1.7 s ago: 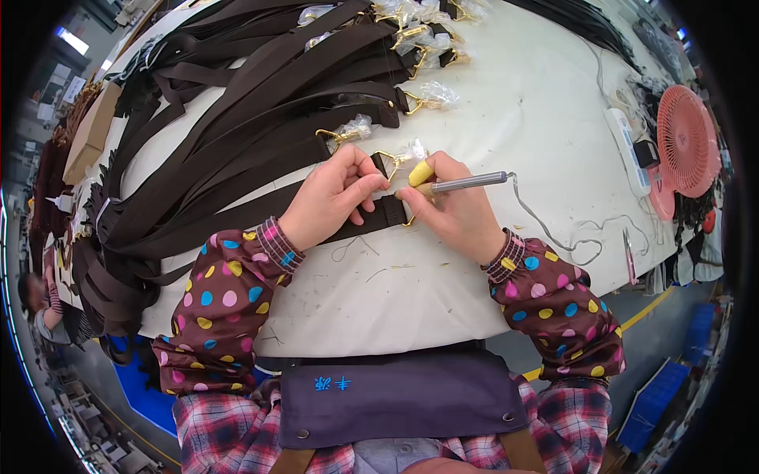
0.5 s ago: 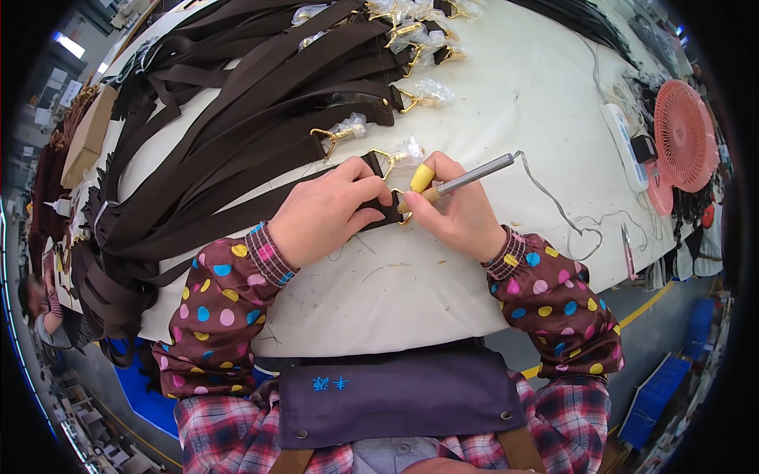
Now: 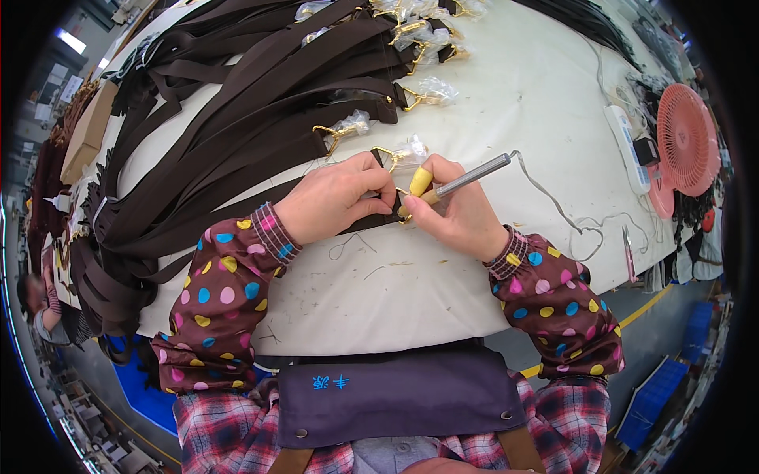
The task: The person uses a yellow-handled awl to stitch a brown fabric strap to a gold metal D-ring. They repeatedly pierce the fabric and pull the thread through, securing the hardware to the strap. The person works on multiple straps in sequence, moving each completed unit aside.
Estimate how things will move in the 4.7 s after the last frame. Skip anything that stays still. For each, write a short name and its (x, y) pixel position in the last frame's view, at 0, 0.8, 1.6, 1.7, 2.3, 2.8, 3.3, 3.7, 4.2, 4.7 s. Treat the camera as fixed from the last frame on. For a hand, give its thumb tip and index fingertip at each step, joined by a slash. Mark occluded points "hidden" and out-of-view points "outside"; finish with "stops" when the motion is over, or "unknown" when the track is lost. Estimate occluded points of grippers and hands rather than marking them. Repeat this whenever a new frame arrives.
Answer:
corded awl-like tool with yellowish grip and metal barrel: (465, 179) (465, 180) (454, 182) (454, 182) (471, 184) (434, 202) (460, 175) (457, 173) (475, 168) (474, 174)
brown fabric strap with gold clasp: (372, 218) (365, 216) (364, 216) (364, 216) (340, 274) stops
brown fabric strap with gold clasp: (266, 199) (266, 199) (266, 199) (266, 199) (266, 199) (357, 209) (368, 203) (367, 201) (375, 203) (376, 201)
left hand: (380, 212)/(382, 202) (379, 193)/(371, 185) (378, 187)/(370, 183) (378, 186)/(370, 182) (350, 227)/(343, 206) (370, 241)/(360, 203) (369, 208)/(359, 199) (370, 210)/(361, 200) (394, 209)/(382, 191) (373, 203)/(366, 203)
right hand: (406, 205)/(421, 195) (403, 198)/(419, 191) (397, 195)/(414, 184) (397, 195)/(414, 184) (421, 173)/(418, 163) (412, 205)/(410, 185) (400, 187)/(404, 180) (395, 196)/(411, 185) (417, 175)/(431, 171) (411, 185)/(426, 178)

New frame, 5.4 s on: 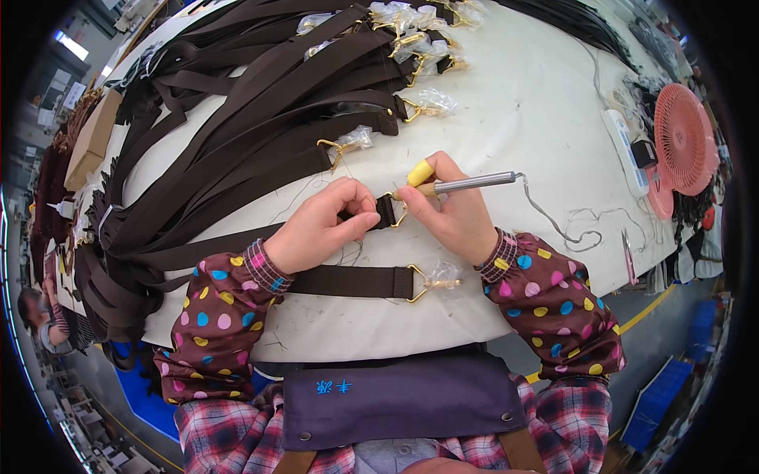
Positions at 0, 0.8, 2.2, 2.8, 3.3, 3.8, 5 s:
corded awl-like tool with yellowish grip and metal barrel: (465, 184) (461, 190) (451, 198) (452, 186) (451, 186) (448, 186) (444, 179)
brown fabric strap with gold clasp: (377, 211) (372, 211) (370, 212) (365, 217) stops
left hand: (377, 223)/(372, 217) (372, 224)/(369, 217) (375, 221)/(366, 214) (363, 184)/(357, 187) (363, 181)/(357, 183) unknown
right hand: (402, 192)/(416, 183) (403, 209)/(416, 201) (396, 219)/(409, 206) (394, 199)/(409, 188) (394, 197)/(409, 187) stops

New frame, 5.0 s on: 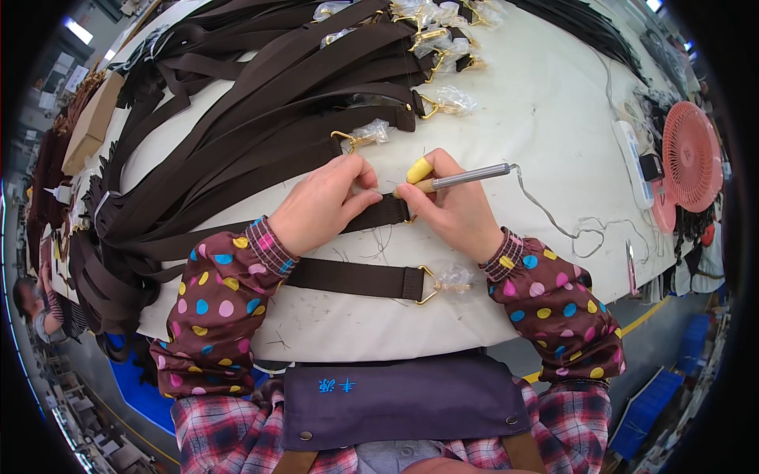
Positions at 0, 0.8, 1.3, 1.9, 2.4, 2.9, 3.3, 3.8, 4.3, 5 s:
corded awl-like tool with yellowish grip and metal barrel: (458, 179) (460, 178) (460, 179) (459, 180) (463, 178) (493, 198) (471, 201) (470, 202) (471, 199) (472, 194)
brown fabric strap with gold clasp: (372, 214) (372, 214) (376, 212) (375, 213) (370, 215) (381, 217) (391, 209) (385, 211) (386, 211) (353, 240)
left hand: (375, 195)/(365, 187) (377, 199)/(367, 190) (376, 194)/(364, 189) (380, 188)/(369, 177) (376, 195)/(360, 179) (360, 231)/(355, 216) (377, 223)/(378, 204) (383, 219)/(374, 211) (384, 218)/(375, 210) (323, 256)/(306, 236)
right hand: (402, 191)/(417, 183) (402, 190)/(417, 182) (402, 190)/(419, 182) (402, 191)/(419, 183) (405, 189)/(420, 181) (426, 202)/(443, 191) (412, 214)/(426, 205) (409, 218)/(428, 207) unknown

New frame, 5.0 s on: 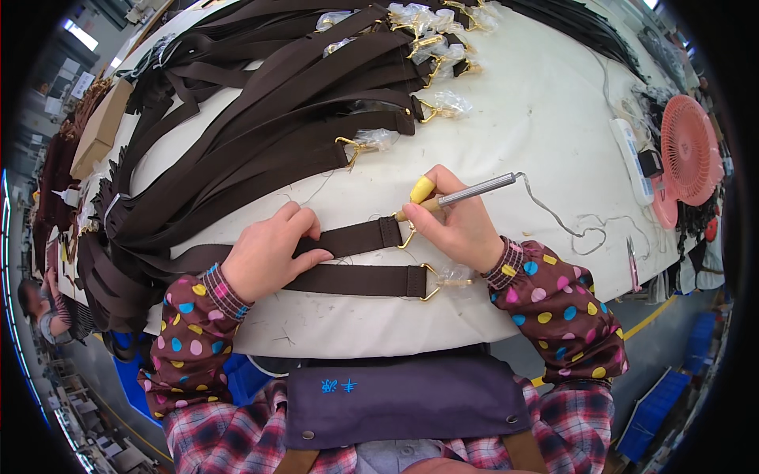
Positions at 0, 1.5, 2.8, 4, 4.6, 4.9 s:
brown fabric strap with gold clasp: (352, 239) (385, 225) (372, 231) stops
left hand: (325, 255)/(308, 237) (391, 200)/(380, 201) (387, 229)/(388, 219) (390, 211)/(389, 206) (391, 202)/(386, 199) (391, 202)/(386, 199)

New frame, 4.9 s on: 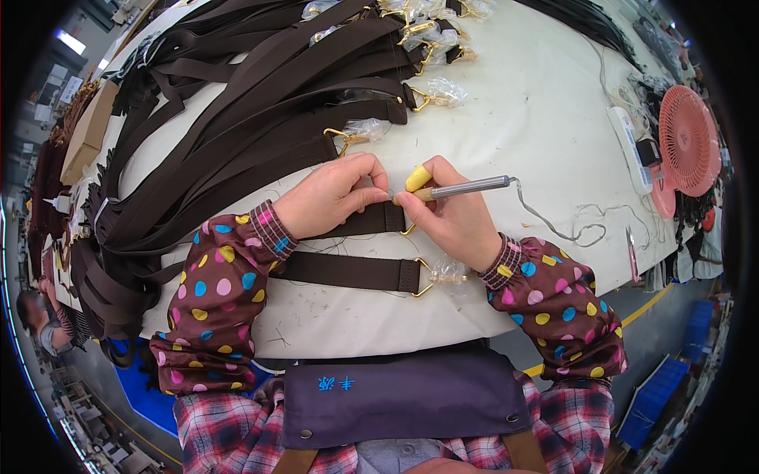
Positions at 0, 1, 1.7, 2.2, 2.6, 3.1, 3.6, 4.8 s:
corded awl-like tool with yellowish grip and metal barrel: (458, 188) (454, 221) (463, 284) (493, 223) (469, 202) (465, 203) (477, 202) (478, 180)
brown fabric strap with gold clasp: (362, 222) (348, 219) (329, 305) (336, 301) stops
brown fabric strap with gold clasp: (285, 164) (285, 164) (285, 164) (358, 206) (381, 217) (384, 222) (399, 210) (397, 206)
left hand: (383, 196)/(377, 192) (330, 182)/(317, 171) (268, 303)/(259, 282) (364, 210)/(355, 194) (386, 220)/(381, 206) (373, 220)/(368, 208) (400, 228)/(397, 212) (398, 214)/(392, 206)
right hand: (400, 199)/(415, 189) (424, 221)/(427, 200) (428, 307)/(431, 273) (455, 223)/(465, 200) (430, 204)/(425, 178) (419, 209)/(424, 183) (435, 187)/(435, 170) (421, 202)/(440, 191)

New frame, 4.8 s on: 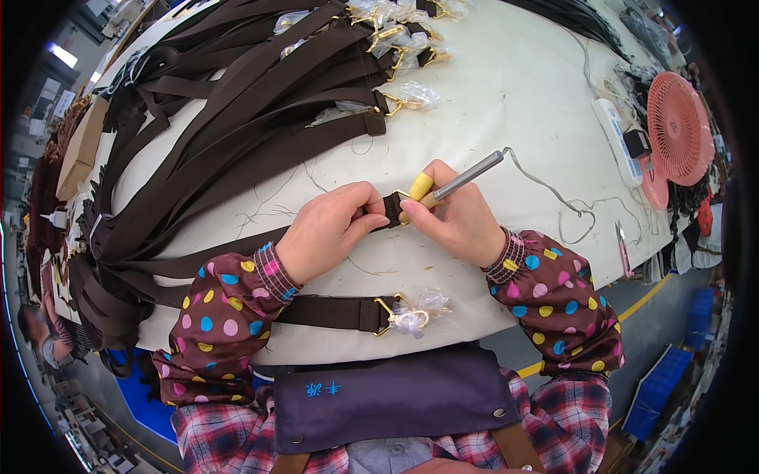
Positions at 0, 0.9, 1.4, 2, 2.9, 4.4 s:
left hand: (380, 221)/(373, 213) (372, 231)/(373, 218) (373, 220)/(371, 211) (375, 203)/(369, 197) unknown
right hand: (401, 207)/(420, 195) (399, 208)/(416, 196) (400, 208)/(415, 198) (399, 202)/(416, 193) (398, 190)/(416, 181) (395, 191)/(412, 182)

